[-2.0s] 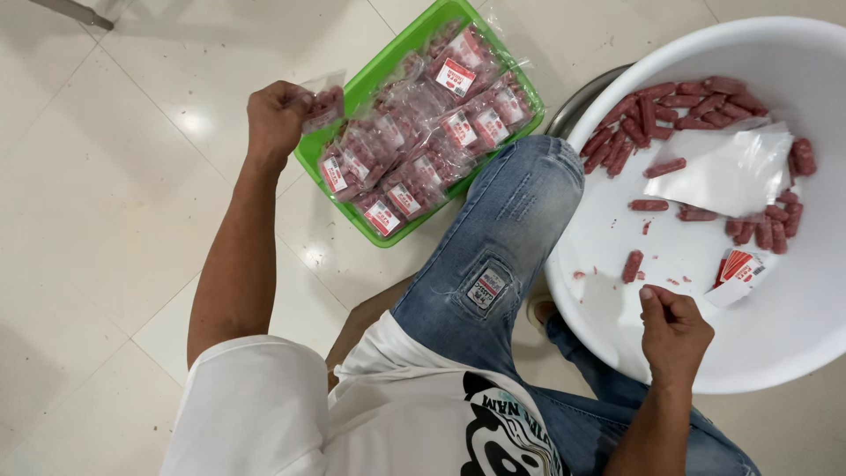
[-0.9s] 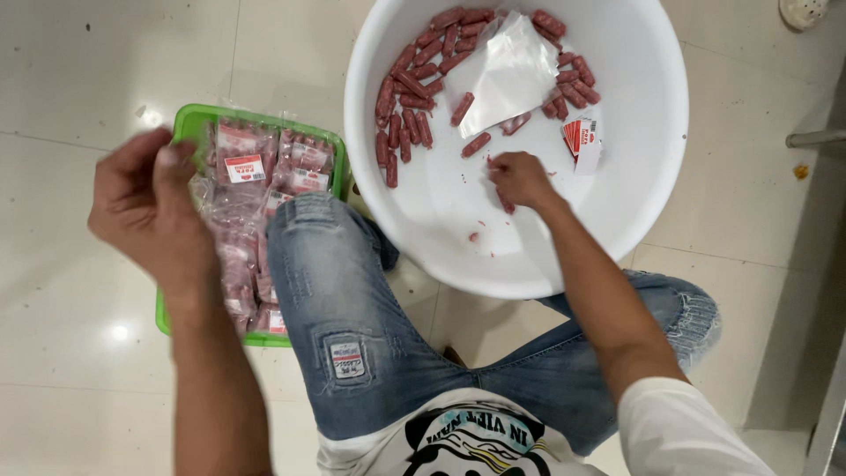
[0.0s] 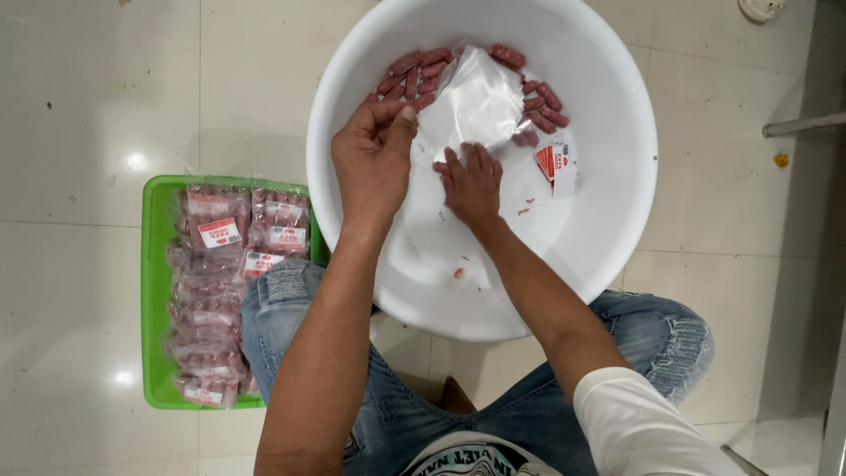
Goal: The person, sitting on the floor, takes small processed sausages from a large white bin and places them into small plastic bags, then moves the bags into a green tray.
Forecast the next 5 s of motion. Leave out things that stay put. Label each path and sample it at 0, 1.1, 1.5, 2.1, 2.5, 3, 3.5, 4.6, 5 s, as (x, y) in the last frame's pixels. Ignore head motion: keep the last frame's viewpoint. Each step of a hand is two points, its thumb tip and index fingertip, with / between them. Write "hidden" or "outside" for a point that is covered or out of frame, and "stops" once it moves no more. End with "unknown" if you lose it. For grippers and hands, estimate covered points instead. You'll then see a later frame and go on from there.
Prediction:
small clear plastic bag: hidden (507, 176) (533, 245) (542, 358) (549, 332) (522, 353) (509, 376) (505, 320) (517, 355)
small red sausage: (442, 168) (443, 185) stops
stack of clear plastic bags: (473, 102) (471, 111) (481, 126) stops
left hand: (405, 110)/(409, 106) (479, 170)/(429, 135) (507, 240)/(508, 231) (544, 331)/(521, 268) (531, 295)/(536, 296) (506, 315)/(518, 330) (535, 338)/(513, 334) (514, 346)/(481, 324) (507, 369)/(487, 365)
right hand: (442, 174)/(447, 151) (523, 179)/(535, 167) (566, 227)/(555, 231) (566, 299)/(564, 304) (593, 289)/(586, 286) (540, 302)/(549, 331) (535, 366)/(523, 344) (515, 322)/(528, 325) (528, 357)/(551, 374)

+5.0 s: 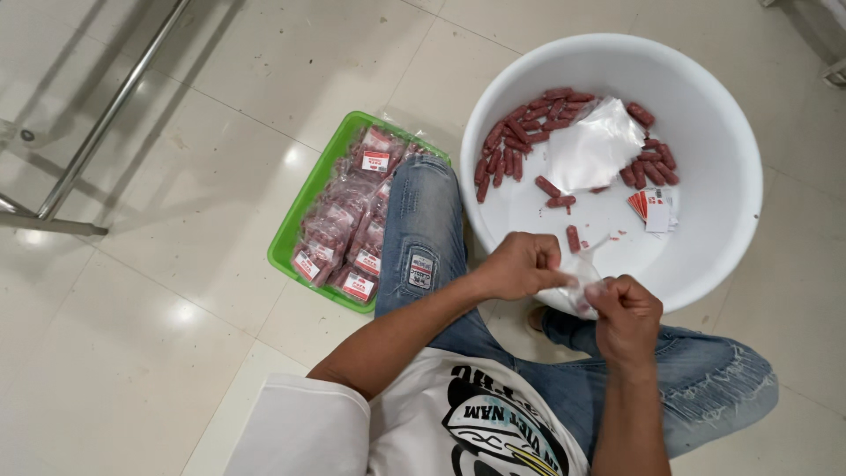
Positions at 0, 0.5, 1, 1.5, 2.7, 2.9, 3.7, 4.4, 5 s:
small clear plastic bag: (579, 275) (612, 243) (611, 268) (632, 248) (562, 101) (555, 91) (589, 133) (581, 118) (572, 109)
small red sausage: (572, 238) (572, 238) (572, 238) (572, 238) (572, 238) (570, 226) (644, 145) (572, 120) (558, 118)
small red sausage: (560, 201) (560, 201) (560, 201) (560, 201) (560, 201) (560, 201) (663, 149) (578, 109) (565, 110)
small red sausage: (547, 186) (547, 186) (547, 186) (547, 186) (547, 186) (547, 186) (676, 154) (654, 135) (637, 120)
left hand: (567, 281)/(552, 273) (590, 256)/(599, 220) (623, 234)/(607, 194) (599, 240)/(595, 228) (538, 75)/(557, 76) (531, 67)/(545, 73) (576, 114)/(590, 119) (560, 86)/(589, 99) (546, 77)/(568, 87)
right hand: (587, 285)/(602, 307) (616, 242)/(645, 247) (628, 235)/(649, 233) (641, 229)/(635, 229) (579, 221)/(589, 219) (568, 237)/(577, 230) (649, 159)/(655, 151) (630, 130)/(629, 125) (640, 132)/(650, 115)

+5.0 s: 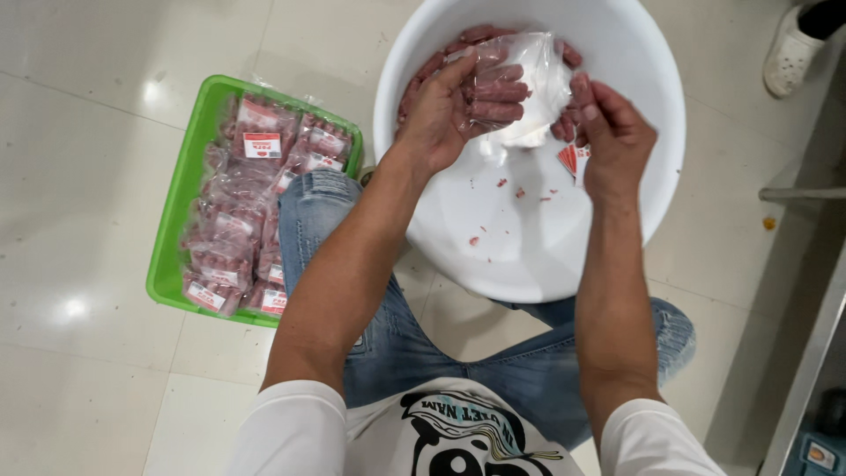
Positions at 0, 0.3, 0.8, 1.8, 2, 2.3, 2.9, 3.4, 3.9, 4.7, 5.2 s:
small clear plastic bag: (509, 90) (523, 107) (448, 46) (534, 132) (531, 129) (516, 122) (514, 108) (472, 60) (493, 64) (534, 148) (524, 231)
red and white paper label: hidden hidden hidden hidden hidden hidden hidden hidden (583, 161) (612, 156) (578, 213)
small red sausage: (497, 112) (516, 145) (444, 71) (535, 189) (538, 196) (521, 176) (512, 162) (490, 91) (528, 81) (539, 203) (533, 304)
small red sausage: (501, 93) (519, 119) (448, 54) (533, 149) (534, 155) (523, 137) (505, 134) (479, 76) (497, 86) (527, 168) (517, 252)
small red sausage: (582, 93) (531, 100) (427, 10) (547, 116) (552, 119) (519, 103) (516, 77) (459, 17) (495, 13) (542, 118) (529, 216)
handful of small red sausages: hidden hidden hidden (583, 126) (578, 114) (571, 132) (523, 109) (468, 51) (491, 56) (528, 140) (516, 224)
left hand: (475, 48)/(502, 56) (501, 66)/(532, 79) (426, 43)/(414, 50) (541, 102)/(530, 109) (544, 127)/(533, 123) (529, 120)/(523, 101) (512, 73)/(506, 87) (464, 32)/(472, 26) (483, 27)/(501, 24) (515, 100)/(546, 107) (493, 180)/(538, 191)
right hand: (583, 104)/(593, 81) (560, 107)/(561, 89) (437, 142)/(443, 147) (566, 144)/(601, 155) (555, 117)/(576, 132) (572, 147)/(574, 115) (523, 112)/(536, 105) (684, 28)/(658, 42) (572, 174)/(595, 175) (640, 178)/(633, 167) (578, 228)/(603, 215)

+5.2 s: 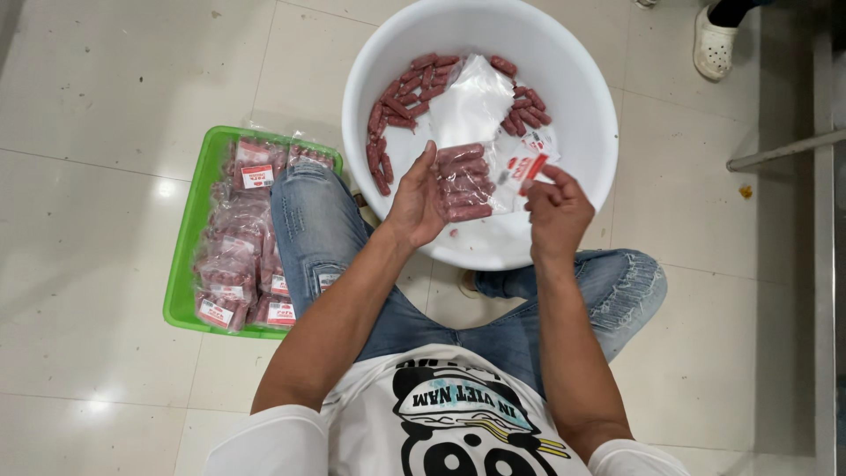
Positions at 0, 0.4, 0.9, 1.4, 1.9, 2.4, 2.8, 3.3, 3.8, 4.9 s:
small clear plastic bag: (471, 181) (476, 213) (462, 199) (461, 210) (484, 221) (432, 222) (203, 191) (183, 171) (197, 181) (227, 157)
red and white paper label: (522, 171) (476, 212) (453, 204) (455, 216) (483, 233) hidden hidden hidden hidden hidden
small red sausage: (469, 212) (477, 242) (469, 228) (469, 241) hidden hidden hidden hidden hidden hidden
small red sausage: (460, 153) (477, 185) (448, 174) (446, 184) hidden hidden hidden hidden hidden hidden
left hand: (433, 138)/(476, 149) (486, 196)/(482, 187) (460, 179)/(459, 172) (456, 193)/(456, 178) (450, 206)/(449, 194) (428, 213)/(434, 206) (197, 188)/(201, 202) (174, 182)/(183, 179) (185, 186)/(195, 189) (416, 65)/(415, 56)
right hand: (525, 183)/(543, 168) (491, 221)/(495, 214) (552, 204)/(542, 214) (461, 226)/(482, 165) (515, 190)/(524, 190) (448, 198)/(457, 191) (505, 191)/(512, 201) (523, 231)/(525, 231) (512, 231)/(514, 229) (476, 128)/(492, 120)

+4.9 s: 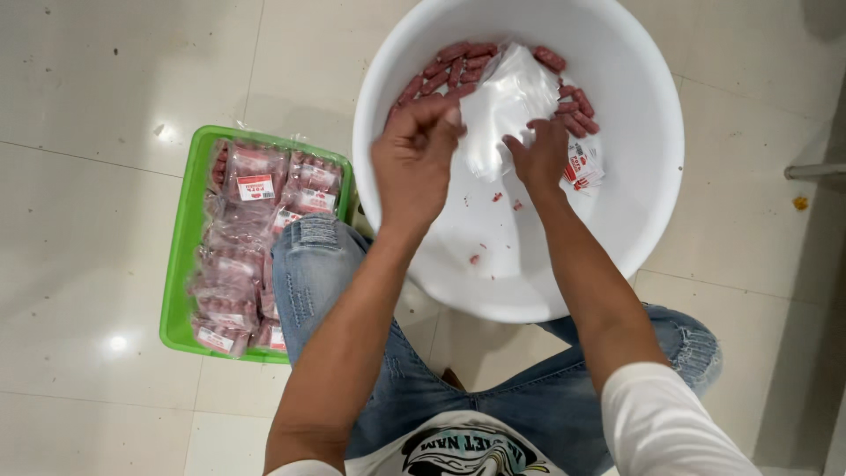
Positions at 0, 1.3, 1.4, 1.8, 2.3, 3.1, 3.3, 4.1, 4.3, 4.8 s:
small clear plastic bag: hidden hidden hidden (539, 107) (535, 142) (514, 187) (531, 207) (527, 277) (517, 280) (478, 296)
left hand: (452, 111)/(452, 101) (463, 122)/(455, 119) (463, 121)/(455, 117) (491, 116)/(438, 95) (509, 151)/(506, 148) (512, 147)/(512, 146) (527, 158)/(532, 168) (548, 242)/(554, 234) (533, 247)/(534, 242) (496, 247)/(490, 248)
right hand: (509, 138)/(529, 128) (515, 136)/(537, 136) (531, 129)/(540, 133) (562, 139)/(559, 142) (561, 176)/(560, 172) (489, 209)/(493, 237) (568, 176)/(556, 204) (556, 245)/(551, 233) (536, 265)/(540, 242) (499, 268)/(497, 267)

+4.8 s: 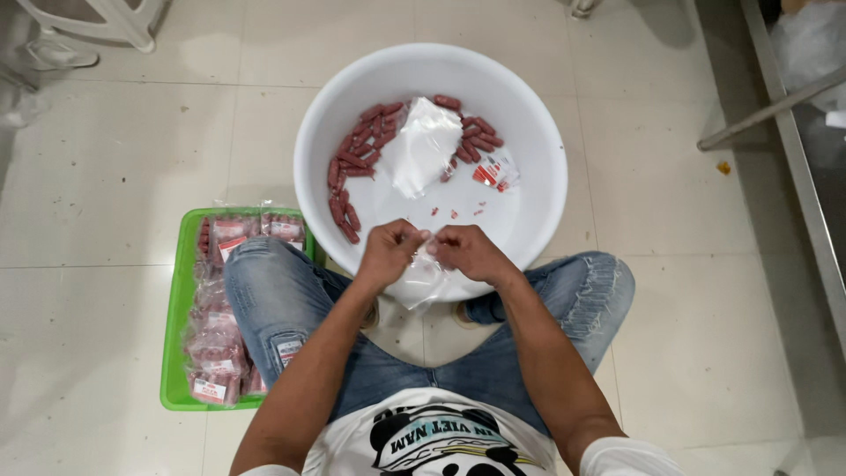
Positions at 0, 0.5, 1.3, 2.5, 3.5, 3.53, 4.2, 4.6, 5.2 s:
small clear plastic bag: (423, 278) (443, 282) (437, 264) (493, 213) (441, 241) (440, 234) (345, 101) (323, 101) (319, 113)
left hand: (425, 232)/(421, 235) (442, 251)/(447, 246) (430, 237)/(419, 235) (502, 280)/(492, 243) (433, 220)/(445, 219) (430, 208)/(443, 207) (320, 90)/(328, 90) (299, 94)/(303, 93) (295, 94)/(302, 94)
right hand: (433, 250)/(431, 249) (452, 254)/(450, 253) (445, 228)/(452, 231) (494, 198)/(497, 190) (458, 227)/(463, 224) (461, 218)/(465, 215) (421, 170)/(451, 114) (423, 155)/(441, 107) (420, 145)/(441, 127)

